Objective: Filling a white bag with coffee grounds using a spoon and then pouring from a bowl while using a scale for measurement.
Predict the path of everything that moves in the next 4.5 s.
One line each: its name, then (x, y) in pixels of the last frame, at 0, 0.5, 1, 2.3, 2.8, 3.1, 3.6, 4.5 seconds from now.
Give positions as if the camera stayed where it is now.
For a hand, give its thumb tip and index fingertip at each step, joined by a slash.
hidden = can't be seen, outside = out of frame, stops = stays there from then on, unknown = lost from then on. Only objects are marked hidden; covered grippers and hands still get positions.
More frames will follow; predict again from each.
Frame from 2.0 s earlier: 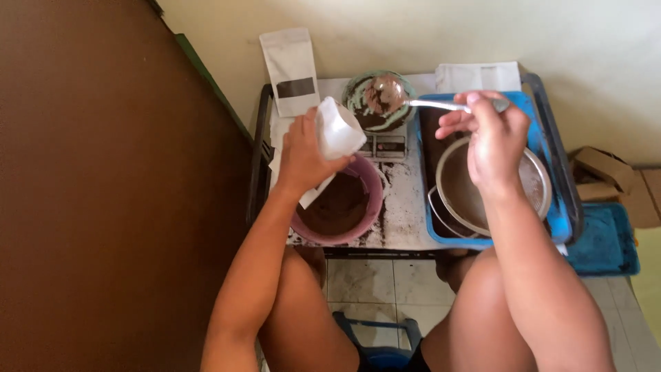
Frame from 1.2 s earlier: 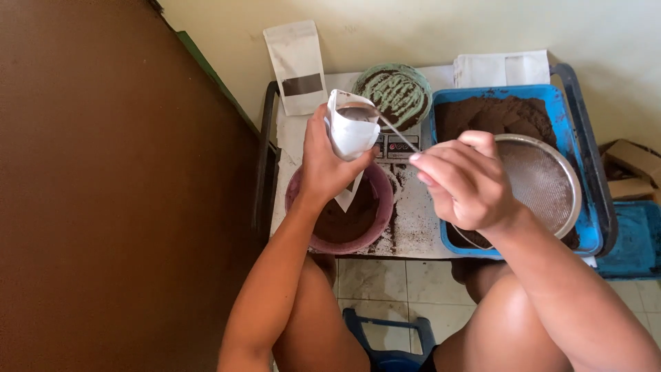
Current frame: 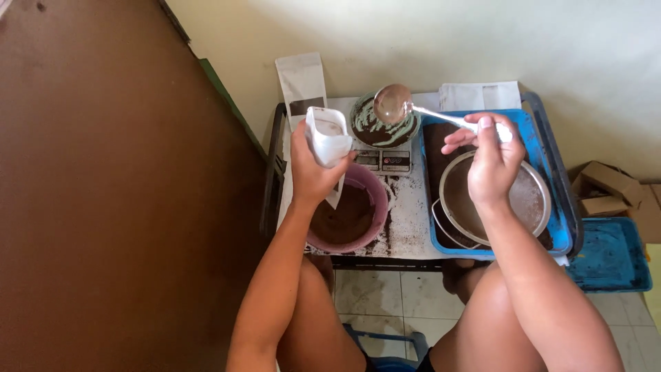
white paper pouch with window: (330, 151) (337, 150) (330, 148) (335, 143) (326, 146) (322, 148) (312, 150) (339, 148)
long metal spoon: (434, 115) (425, 104) (435, 74) (403, 108) (402, 124) (383, 127) (383, 119) (383, 98)
left hand: (352, 157)/(311, 122) (359, 155)/(316, 120) (352, 150)/(306, 119) (355, 148)/(306, 114) (350, 147)/(302, 121) (345, 148)/(297, 123) (335, 150)/(285, 127) (360, 154)/(312, 117)
right hand: (486, 121)/(468, 121) (470, 98)/(455, 109) (492, 52)/(466, 69) (415, 105)/(411, 107) (410, 112)/(404, 123) (390, 114)/(392, 125) (398, 100)/(392, 110) (408, 84)/(400, 91)

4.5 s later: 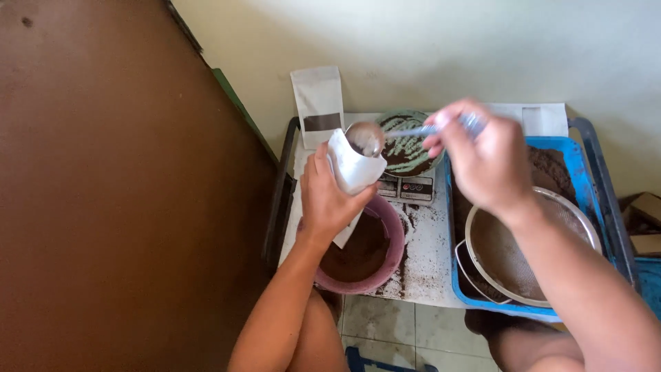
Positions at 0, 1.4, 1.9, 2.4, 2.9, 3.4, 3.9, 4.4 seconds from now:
long metal spoon: (408, 132) (425, 141) (411, 151) (404, 151) (399, 154) (397, 153) (398, 134) (404, 144)
right hand: (439, 119)/(428, 125) (427, 136)/(426, 135) (416, 149)/(421, 150) (407, 133)/(412, 136) (400, 136)/(407, 143) (397, 134)/(398, 141) (402, 128)/(398, 128) (418, 150)/(410, 147)

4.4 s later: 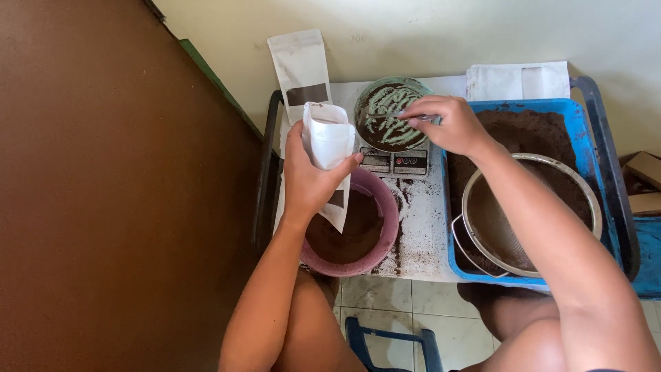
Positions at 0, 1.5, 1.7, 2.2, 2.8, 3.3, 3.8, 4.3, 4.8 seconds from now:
white paper pouch with window: (330, 156) (328, 155) (330, 156) (325, 156) (325, 155) (329, 156) (334, 156) (318, 156) (314, 158)
long metal spoon: (395, 115) (398, 120) (404, 107) (400, 107) (398, 109) (405, 99) (411, 96) (415, 79) (383, 108)
left hand: (360, 157)/(302, 121) (356, 155)/(297, 121) (360, 155)/(301, 122) (353, 154)/(297, 122) (353, 155)/(298, 122) (360, 155)/(302, 121) (367, 155)/(307, 120) (350, 156)/(290, 123) (345, 158)/(286, 124)
right hand: (409, 120)/(401, 118) (411, 105)/(404, 112) (418, 92)/(410, 98) (407, 96)/(400, 99) (407, 98)/(407, 96) (422, 87)/(411, 87) (424, 84)/(414, 86) (419, 80)/(415, 84) (384, 117)/(381, 115)

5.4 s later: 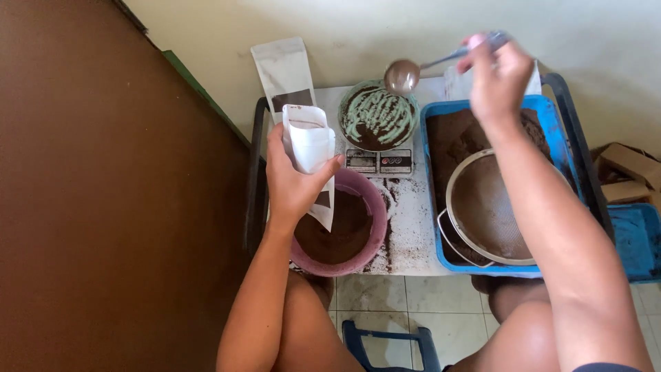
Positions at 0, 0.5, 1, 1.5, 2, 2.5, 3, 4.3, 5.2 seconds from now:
white paper pouch with window: (312, 159) (314, 160) (314, 161) (320, 159) (322, 167) (314, 169) (310, 169) (303, 169) (325, 163)
long metal spoon: (439, 61) (395, 95) (394, 98) (396, 97) (378, 117) (385, 114) (389, 114) (387, 117) (420, 69)
left hand: (340, 159)/(286, 124) (344, 161)/(287, 125) (343, 164)/(283, 125) (350, 161)/(290, 123) (349, 174)/(295, 132) (341, 173)/(286, 134) (338, 174)/(283, 135) (329, 172)/(273, 135) (349, 174)/(295, 129)
right hand: (477, 39)/(462, 51) (405, 91)/(398, 88) (406, 94)/(397, 93) (408, 94)/(400, 94) (386, 115)/(374, 113) (391, 105)/(381, 106) (396, 104)/(388, 107) (392, 99)/(397, 112) (460, 40)/(449, 42)

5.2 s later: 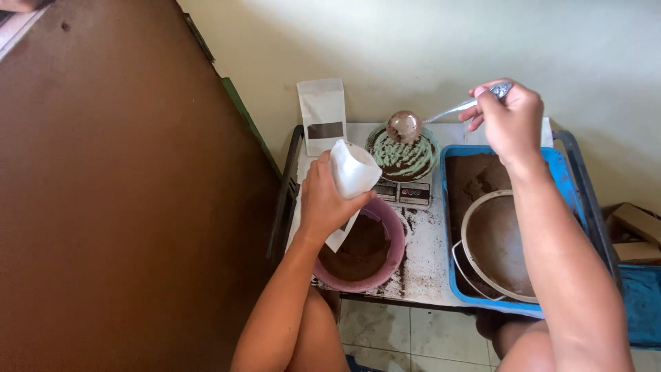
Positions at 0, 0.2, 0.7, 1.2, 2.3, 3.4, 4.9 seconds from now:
white paper pouch with window: (353, 184) (365, 184) (370, 188) (371, 194) (346, 183) (329, 185) (358, 196)
long metal spoon: (444, 113) (458, 113) (432, 145) (412, 196) (436, 161) (442, 156) (464, 138)
left hand: (374, 196)/(330, 152) (388, 196)/(341, 150) (389, 199)/(346, 153) (392, 208)/(349, 159) (374, 191)/(327, 152) (359, 191)/(310, 152) (379, 208)/(339, 159)
right hand: (481, 93)/(471, 94) (494, 87)/(488, 93) (471, 124)/(460, 125) (439, 226)/(428, 222) (450, 162)/(449, 161) (451, 161)/(446, 159) (502, 133)/(493, 138)

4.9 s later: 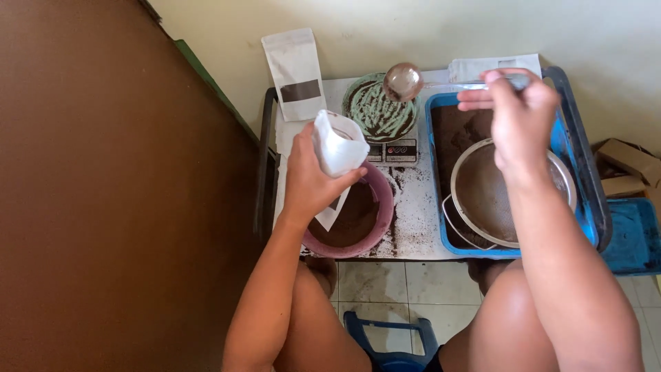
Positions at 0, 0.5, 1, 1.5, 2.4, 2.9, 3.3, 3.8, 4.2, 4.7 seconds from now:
white paper pouch with window: (340, 161) (345, 161) (307, 155) (292, 162) (281, 157) (280, 162) (293, 158) (326, 161) (325, 158) (331, 156)
long metal spoon: (449, 85) (424, 128) (490, 127) (514, 141) (445, 172) (427, 87) (460, 161) (421, 164) (420, 93) (416, 91)
shallow mint-green bowl: (380, 109) (380, 109) (380, 109) (380, 109) (381, 110) (378, 95) (375, 77) (362, 53) (346, 67) (340, 64)
left hand: (363, 172)/(315, 122) (372, 173)/(315, 125) (339, 160)/(287, 128) (324, 170)/(287, 135) (327, 165)/(262, 132) (321, 171)/(247, 144) (324, 157)/(264, 129) (353, 168)/(293, 135) stops
right hand: (491, 75)/(482, 81) (464, 148)/(451, 142) (552, 132)/(537, 126) (588, 110)/(569, 118) (415, 111)/(425, 123) (422, 101)/(426, 100) (437, 85)/(439, 85) (426, 72)/(431, 80) (417, 92)/(414, 94) (418, 88)/(415, 87)

